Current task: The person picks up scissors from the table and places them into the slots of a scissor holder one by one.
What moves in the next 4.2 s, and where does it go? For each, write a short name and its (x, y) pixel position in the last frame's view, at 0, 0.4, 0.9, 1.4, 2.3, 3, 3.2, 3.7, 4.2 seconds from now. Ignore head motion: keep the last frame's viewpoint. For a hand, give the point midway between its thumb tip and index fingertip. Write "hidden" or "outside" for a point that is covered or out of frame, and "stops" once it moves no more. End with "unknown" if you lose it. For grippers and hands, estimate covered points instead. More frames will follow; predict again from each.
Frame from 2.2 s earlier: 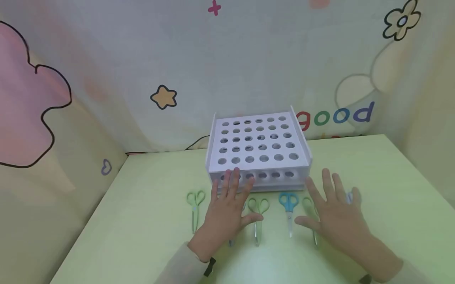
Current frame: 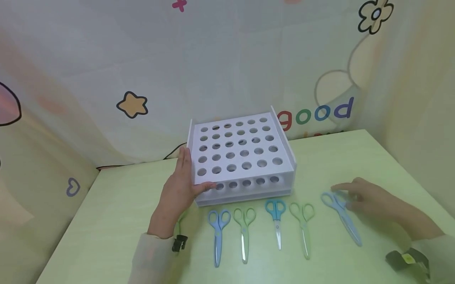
light blue plastic scissors: (343, 215) (342, 217) (339, 209) (342, 205) (340, 187) (332, 187) (324, 177) (310, 157) (279, 142)
right hand: (334, 193) (337, 199) (350, 201) (348, 195) (348, 174) (344, 162) (342, 158) (340, 139) (315, 127)

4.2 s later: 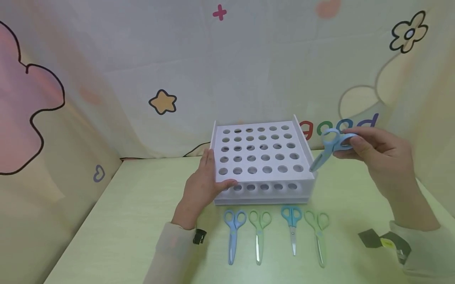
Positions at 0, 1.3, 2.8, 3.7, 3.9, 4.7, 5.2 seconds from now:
light blue plastic scissors: (329, 148) (305, 153) (310, 153) (304, 159) (303, 161) (299, 167) (296, 167)
right hand: (341, 138) (315, 144) (323, 141) (310, 150) (309, 151) (303, 157) (303, 160)

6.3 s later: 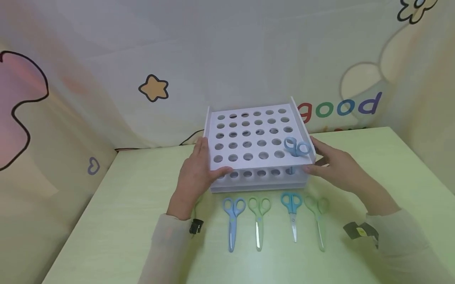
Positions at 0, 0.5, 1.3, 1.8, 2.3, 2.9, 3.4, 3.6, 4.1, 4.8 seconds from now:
light green plastic scissors: (318, 219) (318, 219) (318, 219) (315, 217) (320, 208) (318, 192) (318, 176) (316, 173) (311, 161) (296, 145)
right hand: (301, 152) (321, 183) (318, 199) (320, 205) (326, 193) (327, 174) (329, 160) (325, 157) (321, 145) (309, 133)

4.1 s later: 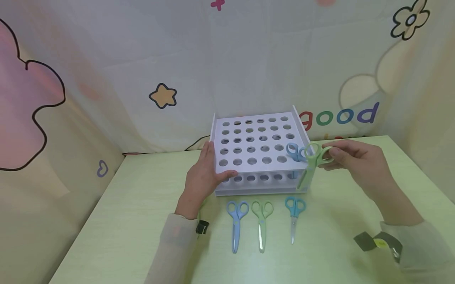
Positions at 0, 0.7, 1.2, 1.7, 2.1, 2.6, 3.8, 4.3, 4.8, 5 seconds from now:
light green plastic scissors: (311, 164) (298, 148) (282, 143) (275, 148) (272, 150) (267, 157) stops
right hand: (321, 149) (310, 138) (292, 134) (285, 140) (279, 143) (274, 150) (275, 151) (287, 148) (300, 176) (303, 182)

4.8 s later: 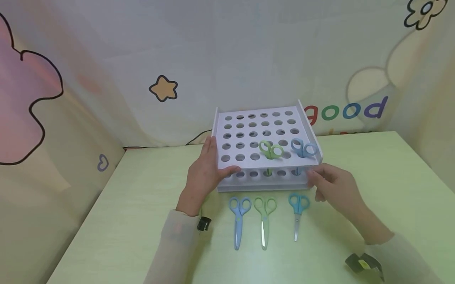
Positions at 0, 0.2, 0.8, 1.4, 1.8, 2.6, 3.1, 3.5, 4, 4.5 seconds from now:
teal-handled scissors with metal blades: (298, 215) (298, 215) (298, 215) (298, 216) (301, 210) (311, 197) (306, 183) (302, 172) (290, 157) (279, 146)
right hand: (305, 173) (308, 179) (301, 193) (299, 200) (305, 196) (310, 175) (309, 165) (308, 156) (299, 144) (292, 133)

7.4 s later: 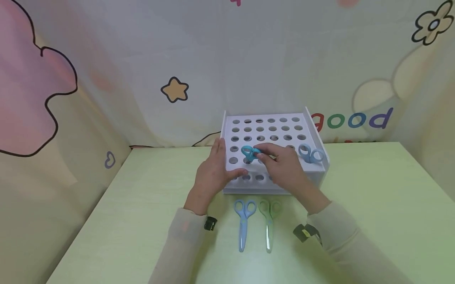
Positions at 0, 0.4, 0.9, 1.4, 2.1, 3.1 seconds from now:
right hand: (256, 152) (252, 153) (250, 152) (252, 151) (254, 152) (272, 189)

